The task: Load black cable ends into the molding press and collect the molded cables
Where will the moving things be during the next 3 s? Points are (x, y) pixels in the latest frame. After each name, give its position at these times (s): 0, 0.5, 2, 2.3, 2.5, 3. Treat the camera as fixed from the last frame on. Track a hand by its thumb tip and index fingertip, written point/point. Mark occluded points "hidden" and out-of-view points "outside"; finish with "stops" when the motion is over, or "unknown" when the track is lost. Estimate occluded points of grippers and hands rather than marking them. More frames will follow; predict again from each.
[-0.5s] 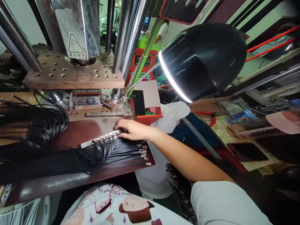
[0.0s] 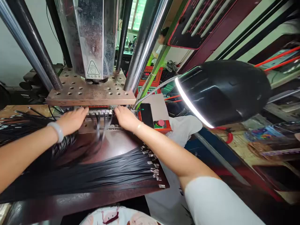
small bunch of black cables: (99, 134) (93, 128) (96, 130) stops
left hand: (85, 117)/(90, 117) (89, 113)/(96, 109) (51, 222)/(57, 208) unknown
right hand: (116, 116)/(114, 115) (110, 109)/(106, 107) (148, 185)/(147, 186) (143, 183)/(134, 182) (144, 190)/(136, 178) (143, 189)/(136, 181)

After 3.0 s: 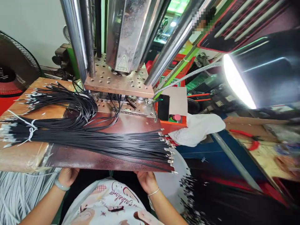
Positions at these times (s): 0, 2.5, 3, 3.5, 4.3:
tied bundle of black cables: (70, 103) outside hidden hidden outside
left hand: (76, 156)/(74, 152) outside unknown

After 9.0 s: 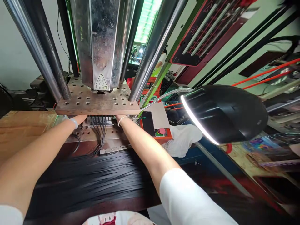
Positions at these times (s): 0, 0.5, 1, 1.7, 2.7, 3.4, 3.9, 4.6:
slotted metal jig bar: (115, 149) (115, 149) (115, 149) (115, 149) (112, 156) (121, 147) (130, 147) (130, 147)
slotted metal jig bar: hidden (106, 124) (79, 136) (106, 140) (107, 129) stops
small bunch of black cables: hidden (111, 139) (56, 139) (58, 142) stops

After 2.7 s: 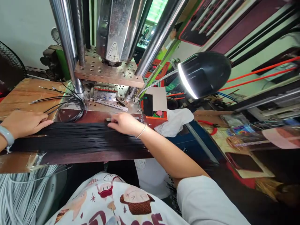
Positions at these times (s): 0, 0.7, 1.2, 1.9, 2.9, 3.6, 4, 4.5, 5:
slotted metal jig bar: (115, 119) (122, 114) (131, 112) (131, 112) (117, 115) (115, 112) (116, 119) (118, 119) (115, 118)
small bunch of black cables: hidden hidden (127, 115) (124, 116) (93, 100) (100, 121) (112, 132) (116, 132) (112, 132)
left hand: (51, 120)/(46, 120) (104, 125)/(96, 124) (128, 122)/(119, 122) (123, 122)/(111, 121) (118, 91)/(115, 95) (109, 110)/(111, 112) (112, 115)/(118, 118) (112, 118)/(118, 121) (107, 115)/(111, 118)
right hand: (111, 125)/(113, 123) (136, 116)/(135, 112) (133, 116)/(130, 115) (153, 116)/(150, 111) (121, 115)/(120, 114) (118, 113)/(117, 116) (119, 118)/(115, 120) (122, 120)/(118, 123) (122, 118)/(120, 120)

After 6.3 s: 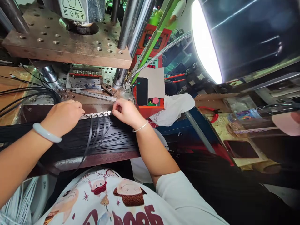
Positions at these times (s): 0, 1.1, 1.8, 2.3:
left hand: (83, 114)/(84, 117) (82, 111)/(85, 113) (82, 115)/(89, 113) (74, 107)/(79, 102)
right hand: (114, 112)/(112, 114) (122, 102)/(118, 102) (113, 110)/(111, 113) (113, 114)/(110, 117)

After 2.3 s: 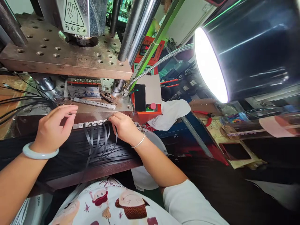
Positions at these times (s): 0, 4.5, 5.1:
slotted metal jig bar: (93, 124) (84, 97) hidden
slotted metal jig bar: (94, 103) (100, 104) (109, 108)
small bunch of black cables: (98, 141) (82, 109) (82, 109)
left hand: (74, 117)/(78, 112) (57, 208)/(59, 195) (90, 133)/(85, 129)
right hand: (113, 122)/(110, 125) (114, 110)/(114, 104) (139, 133)/(138, 129)

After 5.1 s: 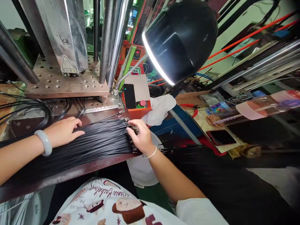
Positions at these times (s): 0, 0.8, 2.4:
left hand: (83, 132)/(79, 129) (98, 134)/(91, 129) (101, 115)/(107, 115)
right hand: (128, 127)/(127, 123) (135, 128)/(135, 125) unknown

